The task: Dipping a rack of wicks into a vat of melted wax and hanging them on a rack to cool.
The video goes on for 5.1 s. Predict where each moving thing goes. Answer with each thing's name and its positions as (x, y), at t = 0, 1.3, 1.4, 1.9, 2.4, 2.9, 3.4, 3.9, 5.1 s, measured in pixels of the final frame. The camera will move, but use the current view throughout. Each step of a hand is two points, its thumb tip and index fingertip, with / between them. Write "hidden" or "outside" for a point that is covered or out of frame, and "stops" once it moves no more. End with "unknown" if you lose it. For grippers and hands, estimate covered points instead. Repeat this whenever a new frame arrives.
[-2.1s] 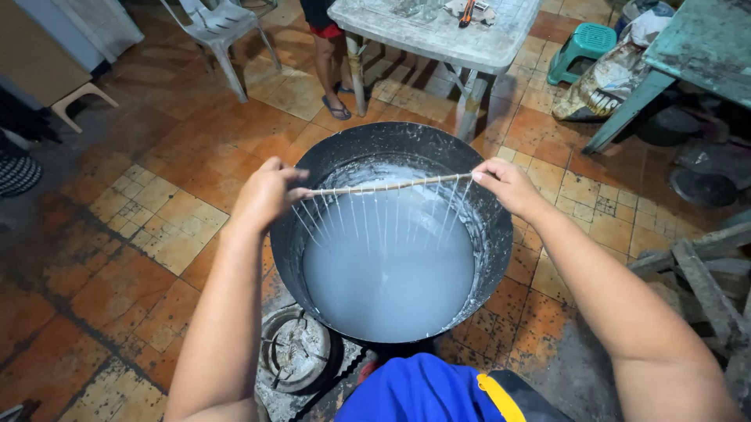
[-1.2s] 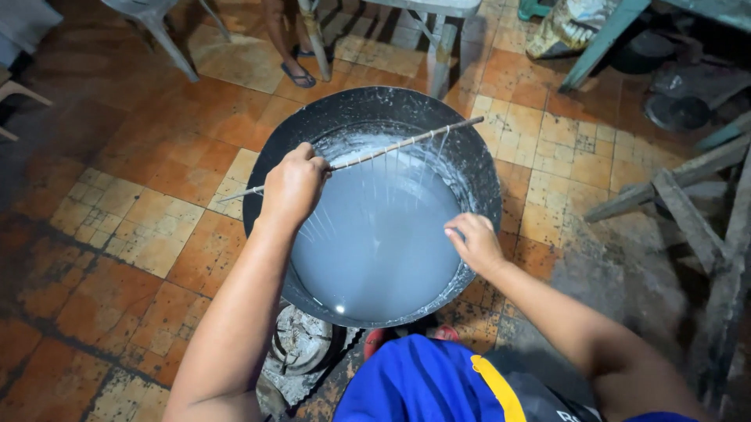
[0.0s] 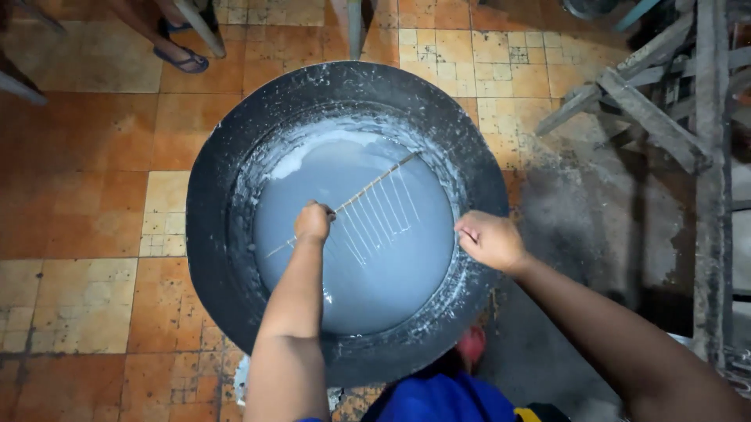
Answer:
wooden stick with hanging wicks: (347, 203) (340, 206) (341, 205) (328, 185) (303, 168) (343, 213) (379, 253) (366, 259) (358, 261)
left hand: (334, 216)/(332, 215) (332, 213)/(330, 213) (332, 213)/(330, 212) (318, 198)/(314, 197) (277, 183)/(275, 182) (311, 234)/(301, 230) (370, 264)/(355, 226) (458, 215)/(443, 212) (426, 236)/(413, 227)
right hand: (457, 232)/(457, 231) (456, 234)/(457, 234) (456, 235)/(456, 233) (456, 228)/(453, 226) (449, 219)/(449, 217) (495, 154)/(480, 128) (525, 185)/(509, 171) (513, 190)/(504, 185) (522, 178)/(514, 175)

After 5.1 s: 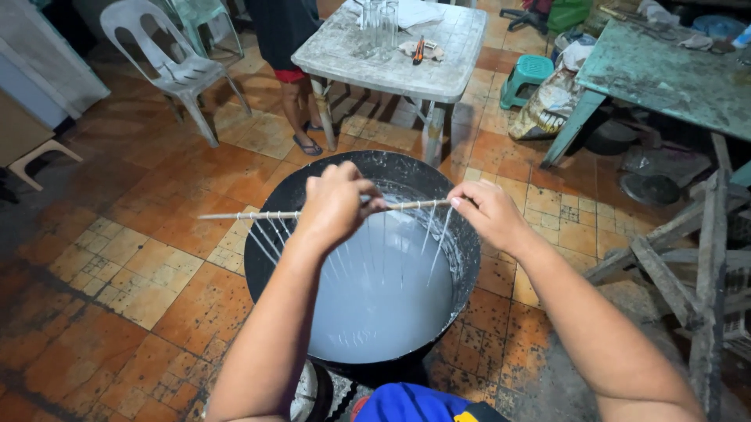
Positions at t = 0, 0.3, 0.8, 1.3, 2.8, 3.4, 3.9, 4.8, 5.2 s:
wooden stick with hanging wicks: (340, 211) (338, 208) (341, 211) (348, 200) (372, 158) (352, 193) (353, 199) (362, 254) (371, 263)
left hand: (381, 208)/(377, 204) (365, 208)/(361, 205) (308, 185)/(306, 182) (232, 229)/(232, 230) (286, 259)/(291, 258) (303, 198)/(300, 197) (301, 211)/(295, 197) (336, 262)/(334, 260) (349, 271)/(348, 270)
right hand: (451, 201)/(450, 202) (452, 197)/(450, 201) (453, 194)/(450, 198) (468, 186)/(465, 190) (505, 145)/(502, 153) (477, 174)/(475, 179) (471, 176)/(467, 182) (424, 295)/(422, 293) (425, 307)/(426, 306)

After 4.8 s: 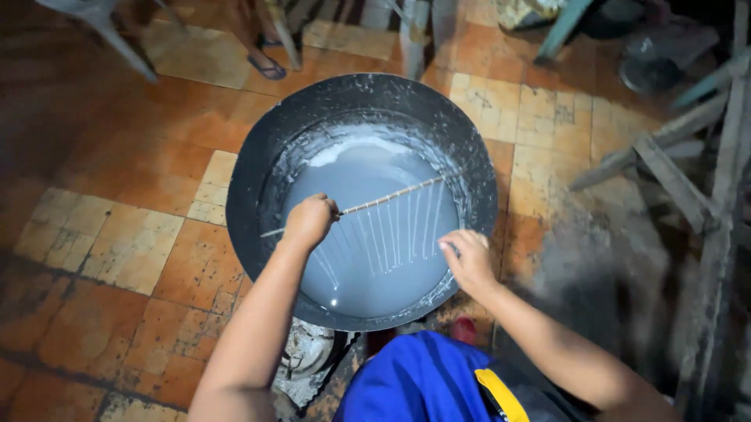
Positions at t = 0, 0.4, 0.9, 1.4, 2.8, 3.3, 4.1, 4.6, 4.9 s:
wooden stick with hanging wicks: (364, 205) (371, 205) (372, 197) (369, 201) (332, 93) (328, 140) (314, 148) (324, 150) (335, 152)
left hand: (337, 218)/(333, 215) (349, 218)/(347, 216) (350, 212)/(348, 211) (349, 213)/(347, 214) (282, 116)/(282, 114) (278, 167)/(273, 162) (282, 189)/(267, 164) (242, 186)/(239, 181) (253, 189)/(252, 178)
right hand: (442, 245)/(439, 242) (440, 252)/(441, 251) (442, 253)/(444, 252) (440, 248)/(443, 250) (493, 145)/(496, 142) (453, 94)/(455, 82) (444, 100)/(446, 90) (452, 97)/(452, 90) (457, 101)/(460, 93)

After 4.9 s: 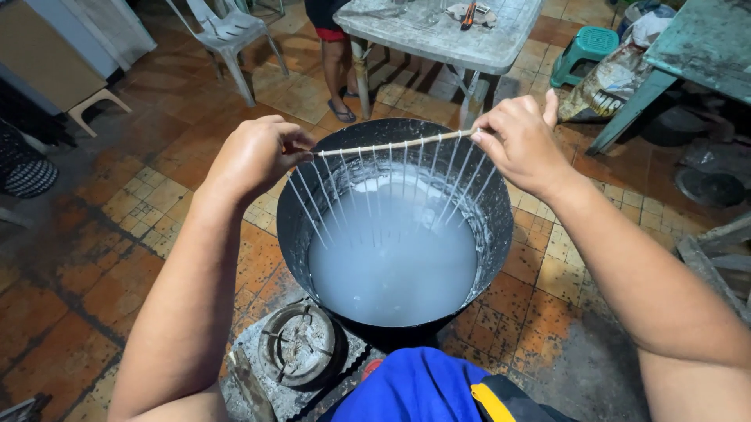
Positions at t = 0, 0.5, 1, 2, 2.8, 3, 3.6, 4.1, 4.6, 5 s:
wooden stick with hanging wicks: (373, 148) (392, 157) (390, 196) (399, 232) (396, 231) (397, 227) (398, 148) (401, 54) (398, 38) (393, 137)
left hand: (309, 155)/(310, 148) (344, 169)/(345, 155) (357, 200)/(353, 196) (379, 238)/(375, 239) (376, 237)/(373, 239) (377, 233)/(374, 234) (353, 146)/(352, 151) (342, 65)/(342, 59) (343, 45)/(343, 53) (344, 140)/(344, 143)
right hand: (474, 134)/(479, 130) (470, 146)/(476, 140) (463, 186)/(465, 156) (448, 279)/(454, 283) (447, 275)/(453, 281) (448, 275)/(453, 280) (446, 275)/(448, 279) stops

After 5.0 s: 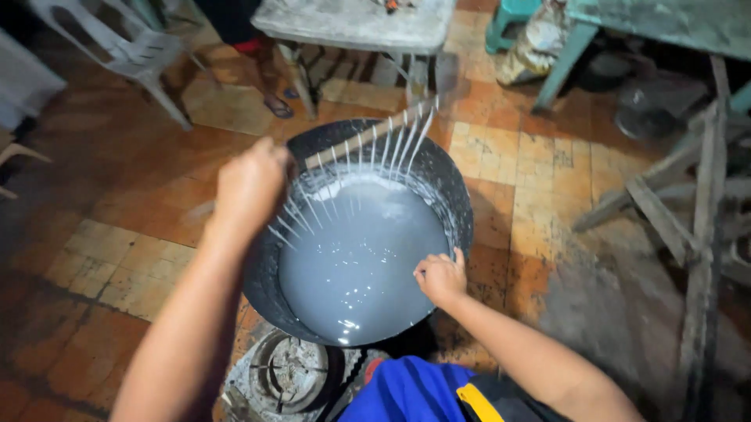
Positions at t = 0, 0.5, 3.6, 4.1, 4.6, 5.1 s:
wooden stick with hanging wicks: (331, 152) (358, 241) hidden outside hidden hidden
left hand: (279, 167)/(280, 169) (337, 254)/(334, 253) unknown
right hand: (417, 273)/(420, 275) (421, 274)/(424, 275) outside unknown

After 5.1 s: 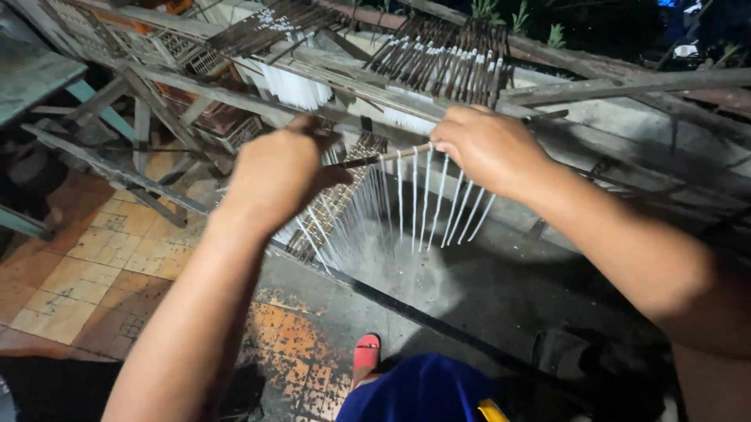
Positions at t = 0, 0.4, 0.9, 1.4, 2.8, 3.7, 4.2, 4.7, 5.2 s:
wooden stick with hanging wicks: (358, 162) (312, 145) (275, 134) (218, 99) (245, 85) (402, 167) (498, 243) (523, 261) (541, 266)
left hand: (346, 179)/(326, 155) (246, 173)/(252, 154) (214, 148)/(219, 144) (153, 137)/(158, 127) (198, 121)/(185, 124) (334, 205)/(332, 205) (434, 291)/(435, 287) (473, 320)/(469, 316) (502, 336)/(497, 328)
right hand: (439, 148)/(441, 147) (422, 121)/(421, 124) (374, 102)/(367, 96) (426, 115)/(424, 81) (487, 236)/(491, 219) (485, 288)/(481, 284) (488, 308)/(483, 303) (484, 311)/(488, 312) (493, 306)/(500, 310)

